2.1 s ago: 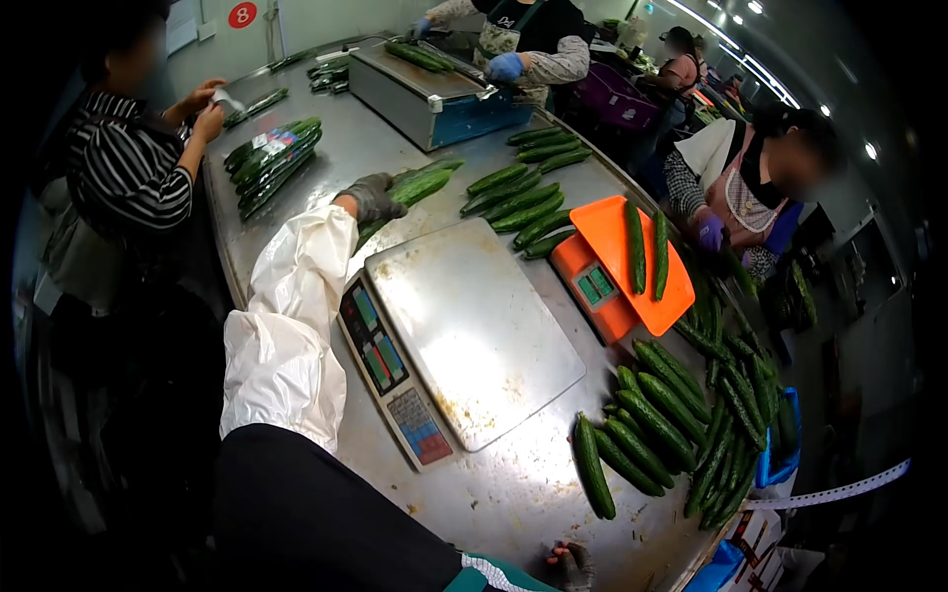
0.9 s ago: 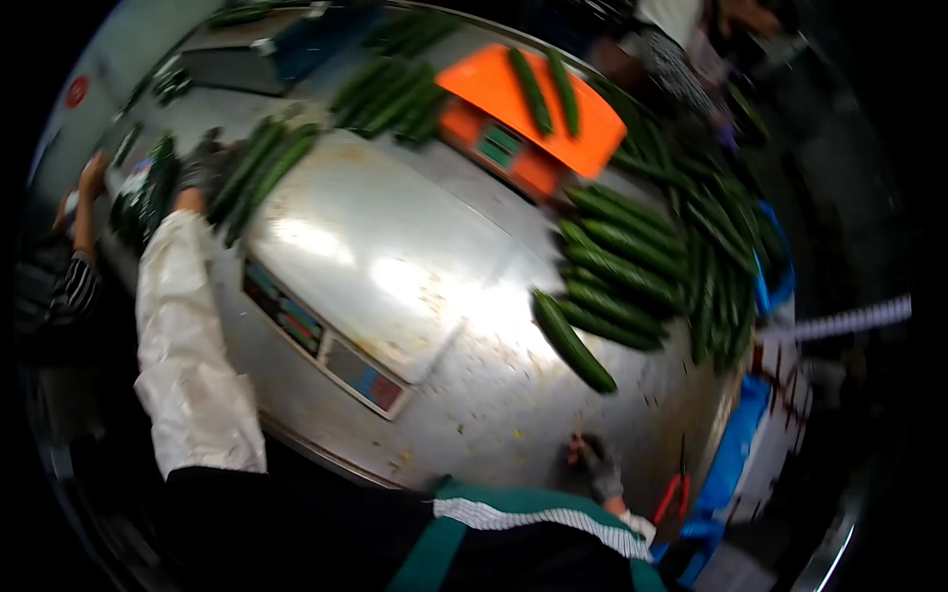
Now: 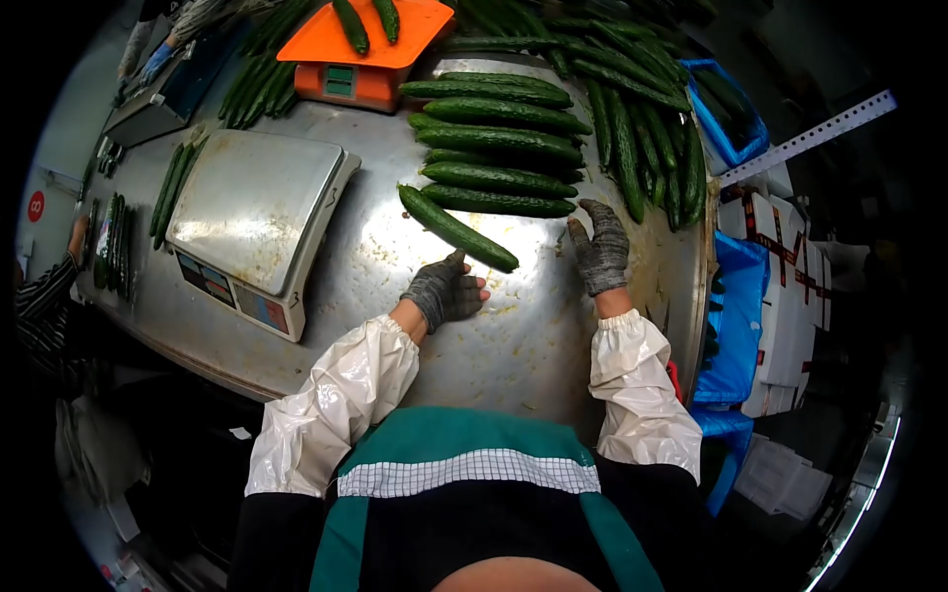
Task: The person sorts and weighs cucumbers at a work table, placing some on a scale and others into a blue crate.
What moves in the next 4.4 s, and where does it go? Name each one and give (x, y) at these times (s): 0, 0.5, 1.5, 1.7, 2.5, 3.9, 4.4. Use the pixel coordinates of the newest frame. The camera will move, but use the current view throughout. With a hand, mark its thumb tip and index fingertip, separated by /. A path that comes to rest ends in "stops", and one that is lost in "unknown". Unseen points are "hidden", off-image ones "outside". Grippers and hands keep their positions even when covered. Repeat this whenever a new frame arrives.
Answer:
curved green cucumber: (455, 231) (453, 231) (440, 239) (446, 246) (439, 241) (432, 243) (432, 243)
long straight cucumber: (499, 144) (495, 140) (466, 218) (460, 228) (448, 237) (474, 236) (470, 218)
tapered dark green cucumber: (499, 179) (499, 179) (499, 179) (499, 179) (499, 179) (492, 180) (484, 198)
left hand: (459, 248)/(466, 269) (469, 222)/(467, 252) (447, 239)/(461, 247) (452, 245)/(463, 251) (446, 226)/(461, 247) (488, 246)/(484, 242) (484, 230)/(484, 221)
right hand: (575, 219)/(584, 201) (566, 157)/(580, 131) (513, 249)/(508, 267) (500, 260)/(499, 275) (505, 265)/(500, 250) (543, 199)/(557, 172) (529, 222)/(532, 236)

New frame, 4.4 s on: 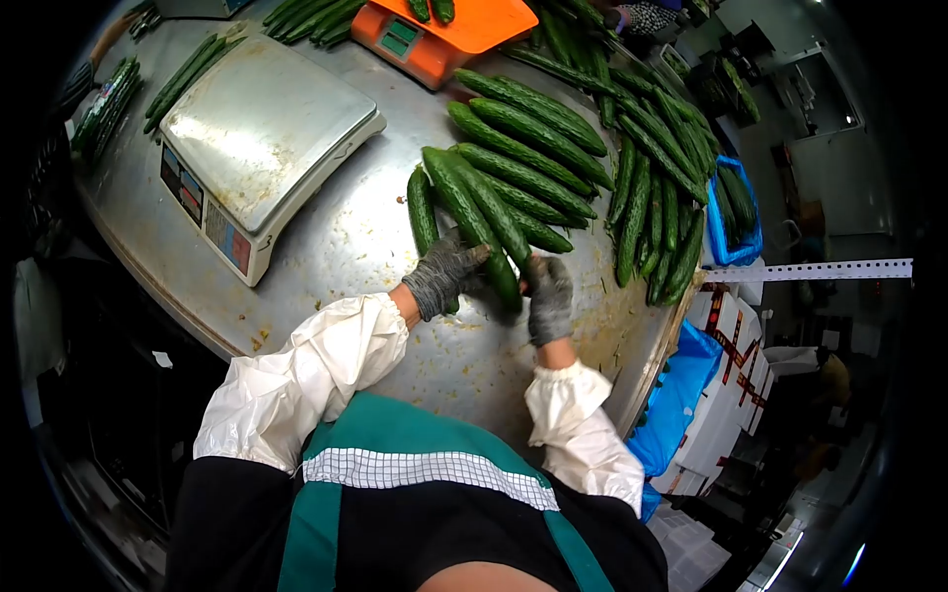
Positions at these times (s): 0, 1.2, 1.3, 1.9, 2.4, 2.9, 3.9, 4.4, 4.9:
long straight cucumber: (472, 226) (233, 89) (236, 85) (221, 109) stops
tapered dark green cucumber: (493, 212) (256, 101) (261, 97) (266, 101) (268, 104) (268, 104) (244, 116) (230, 106) (337, 140)
dark green cucumber: (533, 229) (533, 229) (533, 229) (533, 229) (533, 229) (533, 229) (533, 229) (533, 229) (498, 211)
left hand: (489, 245)/(487, 235) (229, 137)/(218, 91) (229, 135)/(221, 91) (236, 116)/(219, 85) (214, 86)/(202, 58) (206, 138)/(192, 104) (200, 178)/(187, 170) (179, 158)/(185, 168) (257, 227)/(278, 233)
right hand: (532, 254)/(527, 267) (434, 312)/(454, 280) (450, 314)/(467, 284) (466, 301)/(477, 269) (461, 323)/(477, 292) (469, 335)/(482, 310) (479, 320)/(488, 308) (579, 237)/(590, 228) (541, 245)/(564, 231)

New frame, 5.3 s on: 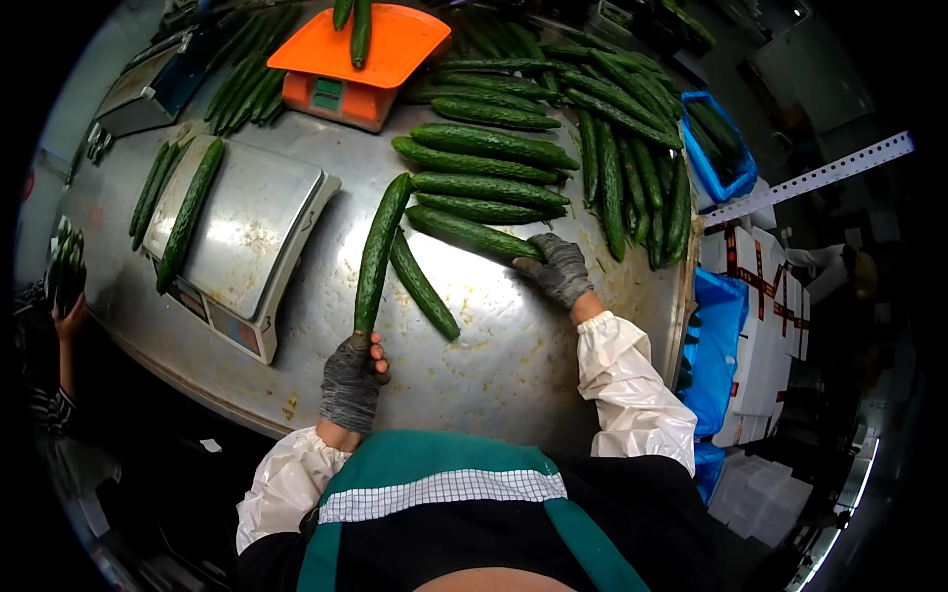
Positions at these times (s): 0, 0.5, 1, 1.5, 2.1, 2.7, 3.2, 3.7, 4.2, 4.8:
curved green cucumber: (421, 286) (421, 286) (421, 286) (421, 286) (428, 265) stops
tapered dark green cucumber: (378, 255) (424, 266) (452, 250) stops
dark green cucumber: (474, 235) (500, 242) (500, 240) (477, 224) stops
thick green cucumber: (493, 145) (493, 145) (493, 145) (493, 145) (481, 146) (463, 184) (385, 190) (238, 198) (248, 189) (260, 187)
left hand: (355, 332)/(370, 338) (449, 324)/(457, 332) (511, 289)/(514, 303) (479, 259)/(487, 275) (446, 287)/(394, 251) (452, 270)/(439, 244) (384, 266)/(355, 254) (211, 251)/(192, 225) (194, 244)/(191, 237) (192, 249)/(176, 231)
right hand: (517, 263)/(532, 244) (557, 269)/(558, 285) (558, 266)/(540, 288) (527, 253)/(534, 246) (531, 165)/(542, 135) (492, 230)/(478, 247) (379, 337)/(389, 284) (425, 355)/(425, 324) (441, 355)/(443, 326) (429, 363)/(425, 337)

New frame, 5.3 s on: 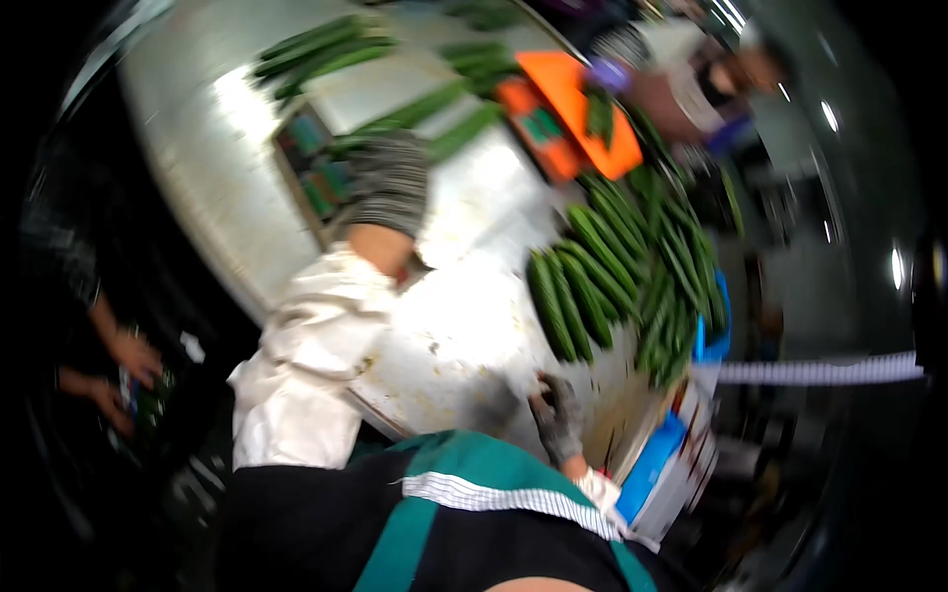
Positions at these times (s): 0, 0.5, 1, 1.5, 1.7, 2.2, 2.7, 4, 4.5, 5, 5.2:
curved green cucumber: (548, 306) (548, 306) (548, 306) (546, 305) (557, 320) (521, 325) (511, 322) (414, 140) (416, 133) (395, 152) (389, 150)
long straight cucumber: (400, 118) (400, 118) (400, 118) (400, 118) (400, 118) (400, 118) (400, 118) (616, 294) (550, 360) (544, 371) (540, 374)
thick green cucumber: (447, 142) (431, 131) (430, 126) (514, 231) (504, 291) (491, 303) (491, 296) (407, 108) (418, 106) (362, 119) (365, 120)
left hand: (423, 169)/(409, 154) (431, 175)/(414, 140) (427, 172)/(410, 140) (536, 303)/(512, 292) (535, 348)/(515, 335) (521, 351)/(490, 328) (509, 357)/(488, 327) (378, 171)/(369, 102) (382, 158)/(382, 95) (408, 129)/(397, 84) (454, 143)/(424, 80)
right hand: (534, 396)/(543, 376) (568, 392)/(578, 382) (592, 366)/(601, 359) (551, 352)/(562, 349) (558, 360)/(541, 366) (508, 369)/(503, 373) (517, 367)/(514, 356) (607, 329)/(613, 310) (554, 385)/(567, 361) (550, 397)/(556, 368) (546, 402)/(552, 374)

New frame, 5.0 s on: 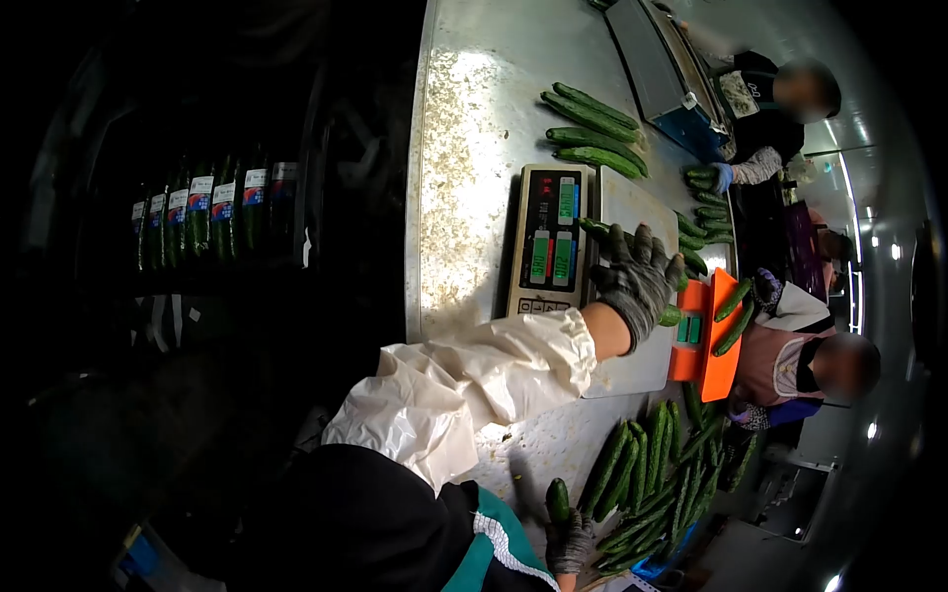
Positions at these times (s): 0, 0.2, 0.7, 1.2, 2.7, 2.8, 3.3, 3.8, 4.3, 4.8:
curved green cucumber: (634, 296) (631, 291) (631, 291) (663, 298) (683, 185) (681, 184) (668, 178) stops
long straight cucumber: (558, 506) (553, 506) (547, 512) (526, 491) (540, 487) (541, 485) (537, 492) (535, 503) (580, 488) (569, 461)
thick green cucumber: (630, 247) (633, 252) (633, 252) (675, 279) (691, 178) (690, 177) (677, 168) stops
left hand: (658, 292)/(675, 253) (692, 345)/(718, 295) (700, 398)/(731, 335) (643, 304)/(674, 256) (662, 180)/(685, 159) (659, 175)/(682, 156) (664, 147)/(670, 125) (733, 170)/(741, 167) (548, 501)/(564, 470) (568, 488)/(555, 481)
right hand: (548, 527)/(570, 511) (542, 529)/(564, 513) (535, 532)/(559, 518) (527, 513)/(547, 503) (561, 502)/(559, 503) (566, 501)/(561, 504) (549, 514)/(565, 496) (538, 514)/(552, 499) (580, 501)/(587, 486) (648, 485)/(657, 483)

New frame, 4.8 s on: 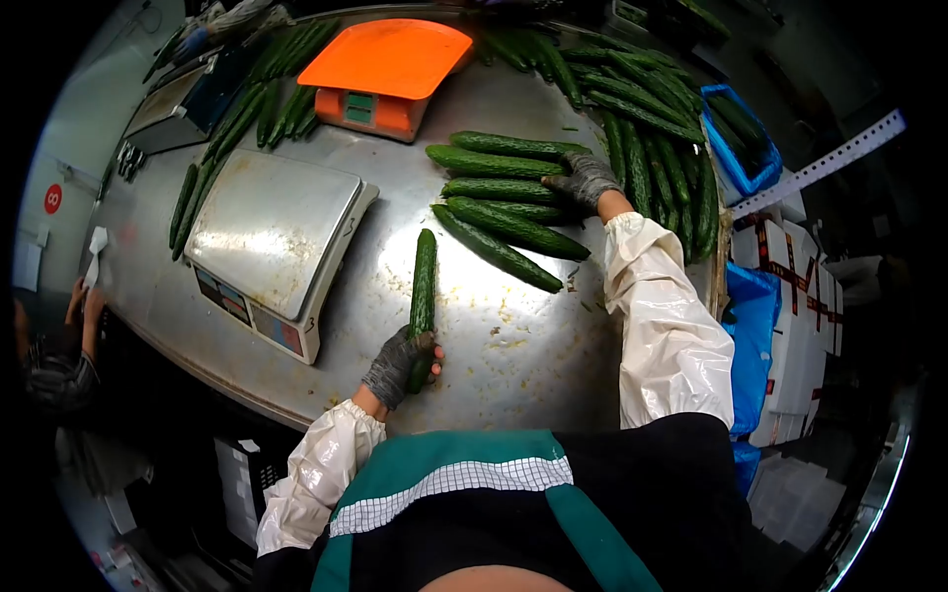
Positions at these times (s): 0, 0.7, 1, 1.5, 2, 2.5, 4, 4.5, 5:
long straight cucumber: (424, 306) (431, 307) (430, 307) (416, 307) (416, 308) (416, 310) (417, 290) (297, 227) (235, 221)
dark green cucumber: (517, 229) (517, 229) (517, 229) (517, 229) (517, 229) (506, 224) (432, 289) (321, 226) (259, 230)
thick pale-tipped cucumber: (498, 164) (506, 210) (497, 261) (491, 277) (494, 286) stops
left hand: (428, 333)/(434, 334) (424, 325)/(438, 330) (417, 320)/(439, 325) (422, 323)/(427, 326) (418, 321)/(428, 326) (396, 317)/(430, 322) (456, 317)/(447, 312) (331, 288)/(305, 252) (242, 272)/(219, 238)
right hand: (547, 177)/(566, 156) (564, 220)/(542, 244) (552, 296)/(520, 316) (527, 326)/(532, 333) (561, 287)/(575, 279) (555, 256)/(566, 227) (441, 362)/(460, 331) (441, 398)/(444, 346) (467, 379)/(475, 339)

